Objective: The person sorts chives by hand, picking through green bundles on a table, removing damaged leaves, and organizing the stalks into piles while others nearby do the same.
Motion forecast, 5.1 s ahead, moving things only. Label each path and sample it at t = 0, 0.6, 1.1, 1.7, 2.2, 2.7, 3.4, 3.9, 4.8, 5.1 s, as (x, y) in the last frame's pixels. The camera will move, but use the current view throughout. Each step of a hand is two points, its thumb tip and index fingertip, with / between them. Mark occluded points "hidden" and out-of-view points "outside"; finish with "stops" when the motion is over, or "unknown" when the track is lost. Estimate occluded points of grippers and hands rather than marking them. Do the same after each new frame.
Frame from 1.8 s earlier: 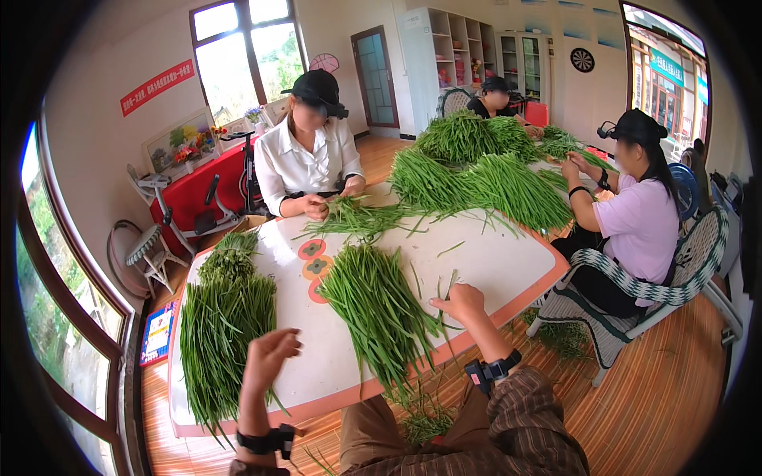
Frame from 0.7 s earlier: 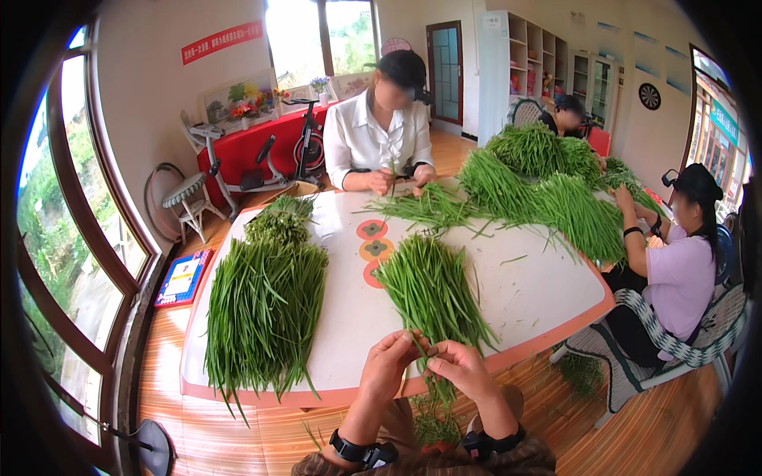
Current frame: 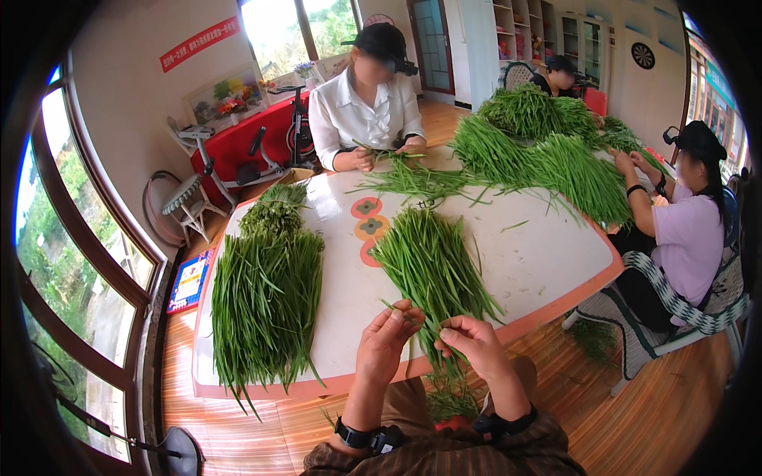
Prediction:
small bunch of chives: (426, 331) (423, 345) (413, 349) (413, 349) (414, 345) (424, 359) (404, 372) (399, 362) (339, 294) (323, 325)
chive stalk: hidden hidden hidden hidden hidden hidden hidden (467, 235) (394, 288) hidden
left hand: (395, 311)/(408, 305) (409, 316)/(421, 314) (424, 332)/(433, 335) (424, 342)/(428, 336) (418, 332)/(426, 331) (428, 345)/(437, 348) (406, 333)/(421, 333) (402, 329)/(416, 327) (317, 256)/(333, 258) (294, 286)/(310, 284)
right hand: (447, 331)/(440, 329) (428, 338)/(429, 336) (441, 328)/(436, 306) (445, 338)/(440, 330) (449, 337)/(449, 326) (475, 333)/(467, 342) (458, 236)/(474, 240) (475, 222)/(473, 225) (444, 305)/(441, 306) (482, 267)/(483, 271)

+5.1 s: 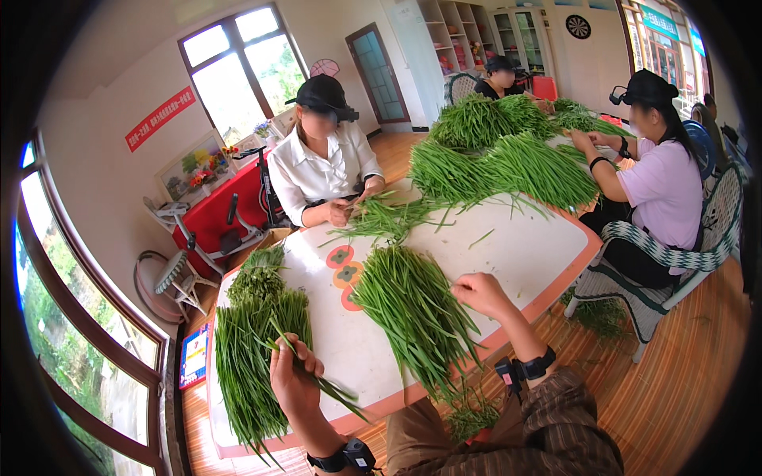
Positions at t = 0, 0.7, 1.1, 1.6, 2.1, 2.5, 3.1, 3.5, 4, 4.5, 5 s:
small bunch of chives: (312, 374) (365, 396) (369, 395) (387, 359) (365, 358) (392, 366) (347, 385) (376, 388) (399, 384) (394, 387) (393, 397)
chive stalk: hidden hidden (441, 263) (429, 289) (397, 355) hidden hidden hidden hidden hidden hidden
chive stalk: hidden hidden hidden hidden hidden hidden (460, 297) (455, 290) (450, 339) (415, 362) hidden
left hand: (280, 344)/(293, 340) (340, 361)/(359, 365) (351, 357)/(370, 357) (362, 314)/(372, 302) (329, 326)/(339, 325) (360, 335)/(376, 338) (318, 355)/(336, 363) (354, 356)/(370, 361) (381, 342)/(396, 332) (386, 347)/(400, 350) (404, 370)/(408, 379)
right hand: (454, 289)/(457, 292) (436, 269)/(442, 267) (442, 255)/(447, 253) (427, 286)/(427, 286) (444, 312)/(443, 314) (407, 355)/(409, 357) (445, 277)/(452, 277) (444, 273)/(450, 272) (438, 328)/(434, 332) (420, 353)/(417, 355) (413, 364)/(414, 362)

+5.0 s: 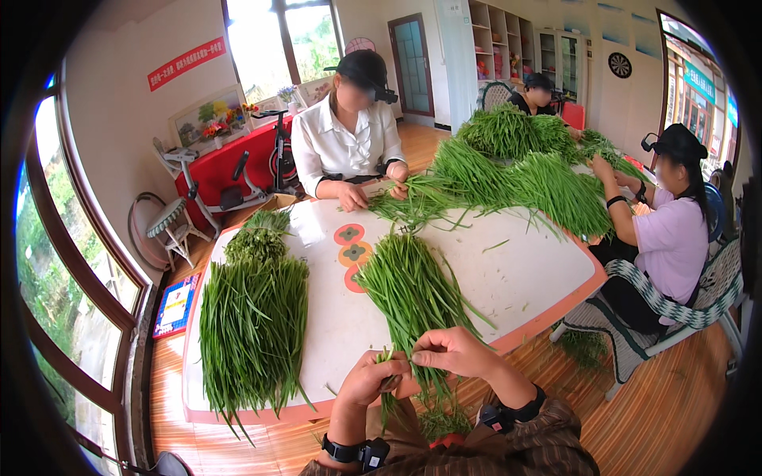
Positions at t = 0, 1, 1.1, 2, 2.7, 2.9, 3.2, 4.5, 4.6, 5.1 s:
small bunch of chives: (388, 388) (392, 390) (395, 385) (394, 387) (393, 383) (393, 388) (393, 394) (399, 402) (404, 409) (397, 402)
left hand: (404, 362)/(406, 372) (392, 358)/(406, 373) (398, 357)/(412, 370) (385, 334)/(398, 325) (390, 339)/(403, 341) (405, 359)/(414, 366) (414, 376)/(421, 380) (393, 360)/(410, 373) (399, 365)/(414, 380) (395, 356)/(411, 367)
right hand: (416, 357)/(415, 356) (472, 316)/(481, 316) (472, 307)/(478, 304) (435, 316)/(433, 323) (427, 371)/(427, 375) (426, 348)/(420, 333) (427, 369)/(425, 364) (464, 382)/(470, 382) (470, 345)/(475, 344) (424, 255)/(441, 263)

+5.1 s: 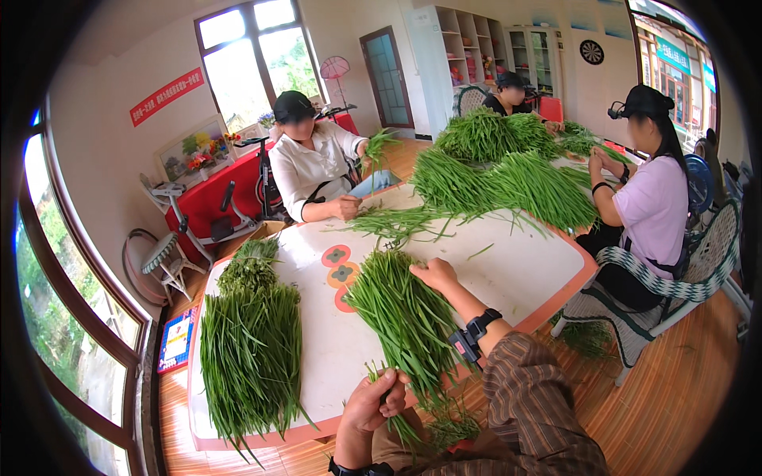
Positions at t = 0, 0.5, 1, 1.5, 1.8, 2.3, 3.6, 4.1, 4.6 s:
small bunch of chives: (394, 414) (394, 409) (398, 408) (400, 408) (394, 399) (388, 385) (377, 397) (389, 400) (389, 402)
chive stalk: hidden (427, 274) (444, 265) (455, 287) (430, 321) (401, 367) hidden hidden hidden
left hand: (388, 370)/(405, 379) (383, 364)/(401, 372) (384, 361)/(402, 366) (390, 361)/(406, 365) (377, 352)/(388, 343) (375, 344)/(385, 339) (397, 367)/(404, 371) (400, 368)/(409, 374) (405, 374)/(412, 381)
right hand: (412, 268)/(430, 274) (427, 265)/(425, 268) (451, 243)/(448, 246) (443, 262)/(442, 269) (421, 302)/(416, 307) (401, 358)/(393, 357) (411, 370)/(408, 362) (424, 355)/(418, 351) (420, 371)/(417, 366)

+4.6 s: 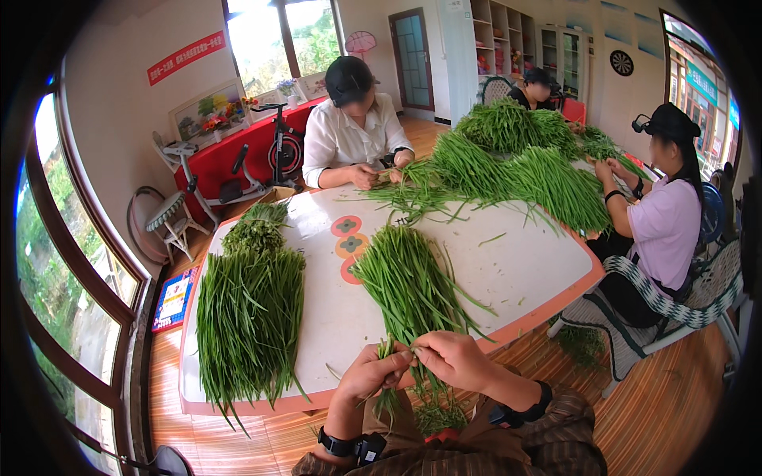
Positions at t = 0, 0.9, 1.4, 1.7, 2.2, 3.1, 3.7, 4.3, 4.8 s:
small bunch of chives: (387, 381) (384, 371) (379, 371) (393, 374) (380, 356) (381, 374) (387, 375) (388, 386) (385, 380)
chive stalk: hidden (445, 275) (470, 268) (458, 301) (407, 351) hidden hidden hidden hidden
left hand: (407, 354)/(413, 361) (379, 333)/(391, 334) (373, 330)/(384, 326) (386, 328)/(402, 325) (363, 314)/(375, 304) (399, 340)/(404, 341) (407, 344)/(415, 345) (411, 362)/(414, 365) (407, 348)/(415, 352)
right hand: (423, 352)/(421, 346) (425, 265)/(437, 271) (460, 250)/(457, 259) (453, 281)/(446, 289) (415, 351)/(410, 358) (415, 337)/(419, 333) (427, 337)/(429, 323) (454, 356)/(461, 362) (449, 347)/(441, 333)

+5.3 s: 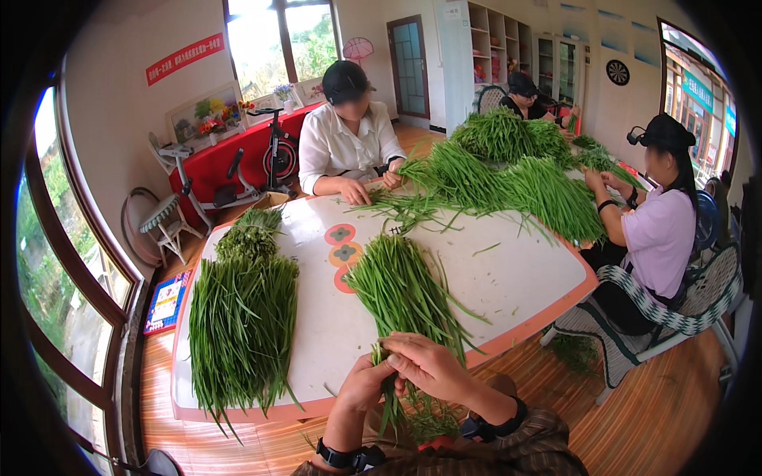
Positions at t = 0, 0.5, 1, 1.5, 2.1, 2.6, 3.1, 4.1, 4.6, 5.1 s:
small bunch of chives: (388, 388) (363, 388) (373, 391) (378, 374) (385, 378) (382, 385) (384, 380) (380, 386) (385, 384) (384, 377)
chive stalk: hidden hidden (431, 260) (443, 272) (405, 336) (396, 360) hidden hidden hidden hidden
chive stalk: hidden hidden hidden hidden hidden hidden hidden (454, 293) (441, 299) (417, 300)
left hand: (396, 354)/(404, 361) (355, 341)/(368, 343) (371, 345)/(387, 345) (372, 335)/(388, 332) (389, 336)/(403, 338) (396, 346)/(406, 354) (385, 336)/(395, 348) (368, 335)/(384, 334) (382, 335)/(397, 336) (371, 324)/(386, 319)
right hand: (397, 357)/(389, 339) (426, 272)/(433, 271) (426, 252)/(431, 252) (432, 272)/(430, 269) (412, 329)/(404, 308) (417, 349)/(413, 341) (433, 358)/(439, 371) (456, 287)/(459, 289) (432, 284)/(428, 287) (418, 295)/(412, 299)

